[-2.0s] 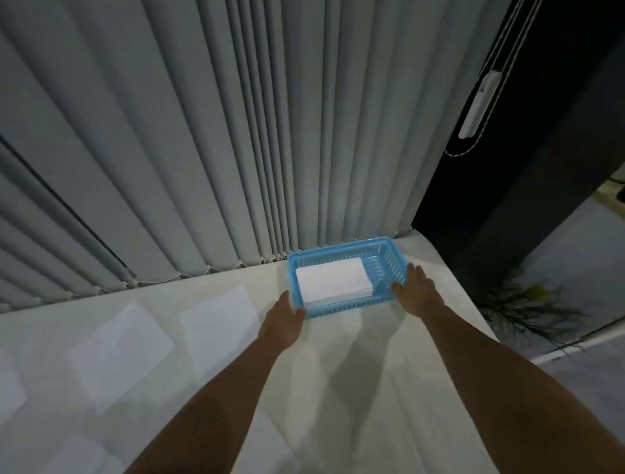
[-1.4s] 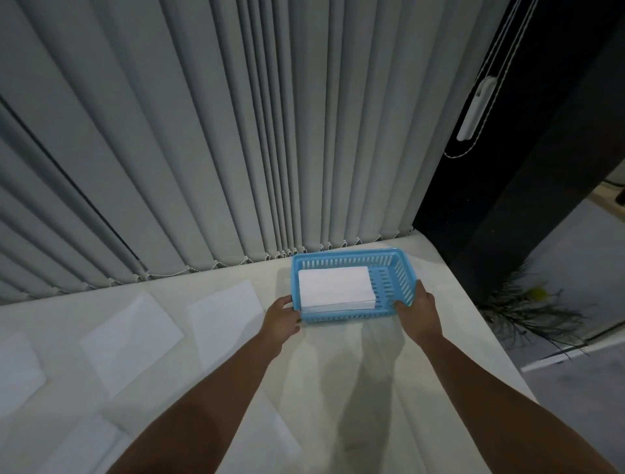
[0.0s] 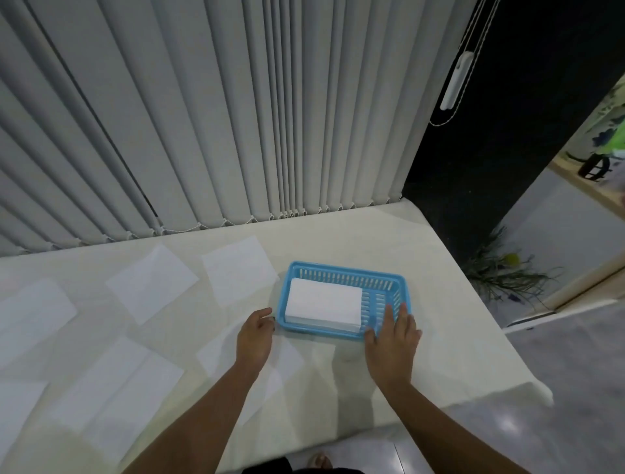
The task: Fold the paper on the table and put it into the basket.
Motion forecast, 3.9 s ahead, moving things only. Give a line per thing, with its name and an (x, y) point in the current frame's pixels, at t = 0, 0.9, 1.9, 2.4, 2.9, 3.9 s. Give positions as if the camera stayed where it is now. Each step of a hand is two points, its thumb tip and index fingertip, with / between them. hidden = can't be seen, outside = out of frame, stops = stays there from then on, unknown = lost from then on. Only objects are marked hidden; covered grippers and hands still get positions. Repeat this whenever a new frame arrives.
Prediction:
white paper napkin: (252, 364) (250, 371) (232, 374) (240, 374) (251, 369) (247, 310)
left hand: (269, 321)/(272, 311) (207, 355)/(195, 339) (197, 386)/(202, 377) (222, 376)/(222, 362) (235, 382)/(218, 366) (232, 308)/(232, 306)
right hand: (371, 330)/(388, 310) (253, 321)/(243, 308) (247, 344)/(252, 348) (237, 372)/(236, 342) (255, 390)/(273, 362) (258, 323)/(267, 327)

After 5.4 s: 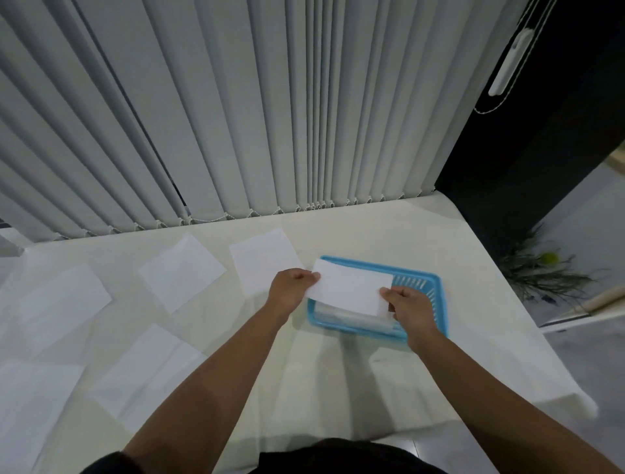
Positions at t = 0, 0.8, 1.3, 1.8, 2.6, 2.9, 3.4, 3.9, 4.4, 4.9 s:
white paper napkin: (350, 288) (358, 299) (355, 298) (355, 298) (354, 298) (356, 299) (354, 299) (356, 299) (348, 306) (348, 306)
left hand: (317, 273)/(317, 280) (317, 287)/(317, 283) (311, 293)/(312, 281) (308, 303)/(314, 291) (306, 307)/(310, 294) (327, 303)/(323, 278) (349, 307)/(339, 278) (336, 300)/(321, 270) (265, 284)/(260, 270) (244, 252)/(240, 241)
right hand: (382, 289)/(382, 299) (389, 296)/(390, 303) (391, 302)/(399, 296) (383, 317)/(394, 303) (375, 322)/(391, 301) (379, 317)/(393, 297) (368, 314)/(378, 286) (384, 308)/(394, 282) (308, 271)/(312, 252) (273, 240)/(276, 232)

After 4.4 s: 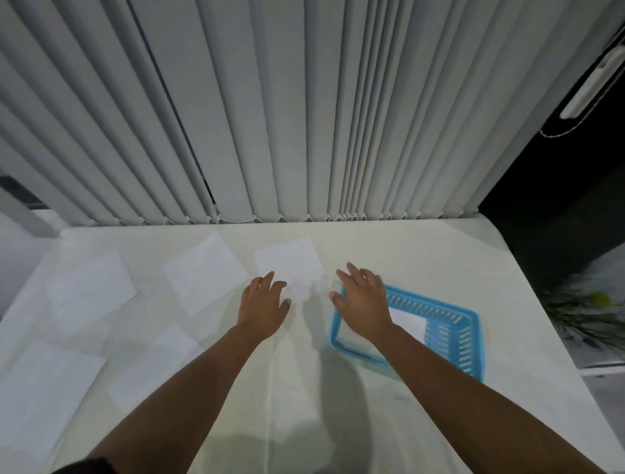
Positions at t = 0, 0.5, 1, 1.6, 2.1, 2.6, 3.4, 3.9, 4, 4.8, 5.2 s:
white paper napkin: (292, 267) (284, 270) (286, 266) (299, 284) (294, 285) (289, 256) (361, 300) (385, 327) stops
left hand: (288, 298)/(283, 282) (269, 260)/(265, 247) (264, 257)/(269, 247) (284, 298)/(286, 284) (279, 274)/(281, 261) (282, 269)/(281, 269) (317, 292)/(319, 292) (335, 316)/(344, 315) (334, 313)/(342, 312) (331, 319)/(337, 312) (322, 327)/(336, 312)
right hand: (334, 291)/(339, 270) (299, 250)/(303, 241) (302, 249)/(298, 245) (317, 283)/(312, 283) (305, 277)/(310, 263) (308, 277)/(307, 293) (390, 323)/(393, 329) (424, 336)/(428, 340) (424, 337)/(428, 341) (421, 335)/(421, 338) (421, 334)/(420, 336)

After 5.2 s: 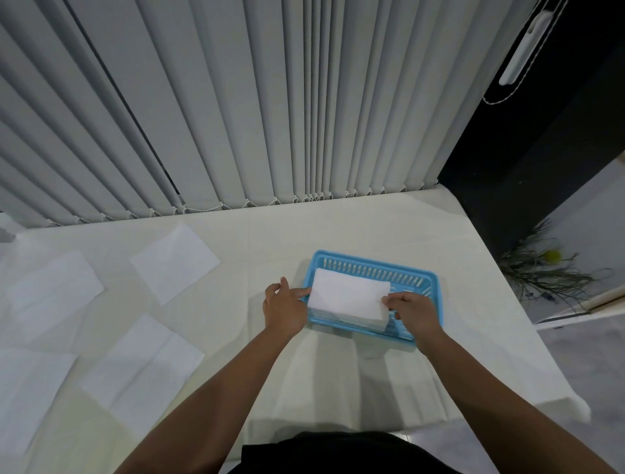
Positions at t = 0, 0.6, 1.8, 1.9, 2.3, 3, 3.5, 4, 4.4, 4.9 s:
blue plastic basket: (373, 298) (373, 298) (324, 292) (307, 290) (265, 291) (254, 301) stops
white paper napkin: (349, 295) (349, 295) (239, 294) stops
white paper napkin: (143, 373) (143, 373) (143, 373) (143, 373) (143, 373) (143, 373) (143, 373) (147, 385) (133, 379) (126, 382)
left hand: (293, 301)/(306, 286) (304, 297)/(308, 286) (249, 303)/(258, 298) (231, 301)/(241, 298) (187, 296)/(201, 294) (182, 293)/(191, 285) (125, 333)/(120, 313) (100, 374)/(100, 363) (79, 359)/(83, 359) (93, 374)/(108, 372)
right hand: (386, 297)/(385, 299) (367, 318)/(375, 292) (368, 295)/(386, 289) (352, 291)/(370, 282) (306, 298)/(325, 289) (283, 323)/(316, 308) (166, 317)/(190, 288) (142, 344)/(130, 318) (129, 324)/(126, 325) (138, 354)/(145, 351)

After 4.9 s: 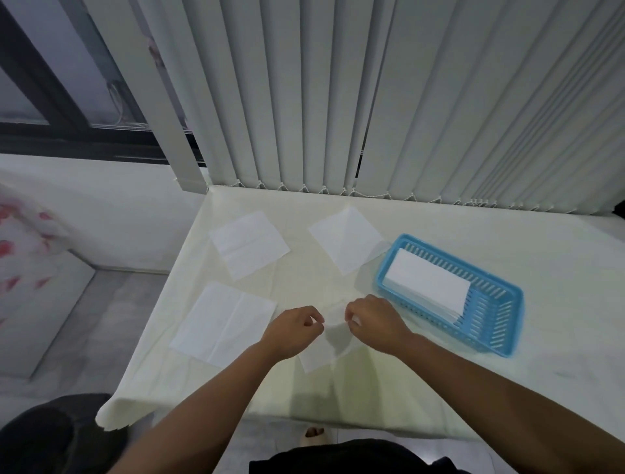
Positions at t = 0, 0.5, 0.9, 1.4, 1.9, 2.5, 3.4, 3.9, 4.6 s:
white paper napkin: (330, 337) (333, 339) (331, 339) (330, 348) (348, 288) (356, 285) (431, 274) (434, 279) (433, 281)
left hand: (317, 322)/(323, 324) (318, 323)/(317, 315) (311, 320)/(310, 320) (322, 336)/(318, 334) (344, 298)/(344, 299) (348, 284)/(348, 281) (390, 255)/(392, 252) (387, 258)/(388, 260) (384, 263)/(387, 261)
right hand: (348, 315)/(346, 314) (354, 344)/(349, 323) (358, 333)/(356, 314) (349, 328)/(354, 308) (364, 308)/(352, 322) (370, 300)/(367, 308) (458, 292)/(455, 303) (465, 296)/(467, 304) (466, 296)/(466, 309)

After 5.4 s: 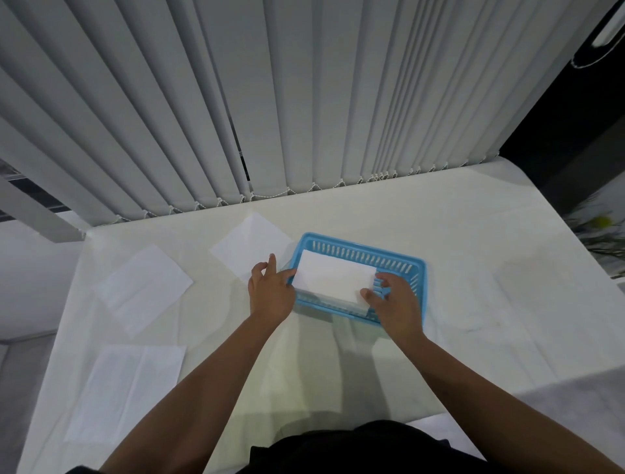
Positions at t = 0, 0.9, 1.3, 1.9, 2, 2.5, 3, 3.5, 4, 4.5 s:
white paper napkin: (251, 244) (251, 244) (251, 244) (251, 244) (251, 244) (257, 260) (256, 257) (266, 260) (270, 263) (256, 223)
left hand: (285, 280)/(292, 267) (284, 282)/(284, 263) (286, 283)/(282, 265) (231, 268)/(226, 255) (228, 262)/(222, 250) (227, 247)/(219, 234) (222, 250)/(225, 241) (245, 255)/(246, 251) (249, 254)/(248, 255) (250, 229)/(242, 224)
right hand: (363, 290)/(375, 279) (355, 303)/(373, 278) (355, 298)/(368, 276) (283, 243)/(280, 227) (270, 236)/(266, 220) (257, 225)/(248, 212) (255, 221)/(251, 225) (286, 237)/(271, 240) (283, 238)/(273, 227) (271, 238)/(272, 264)

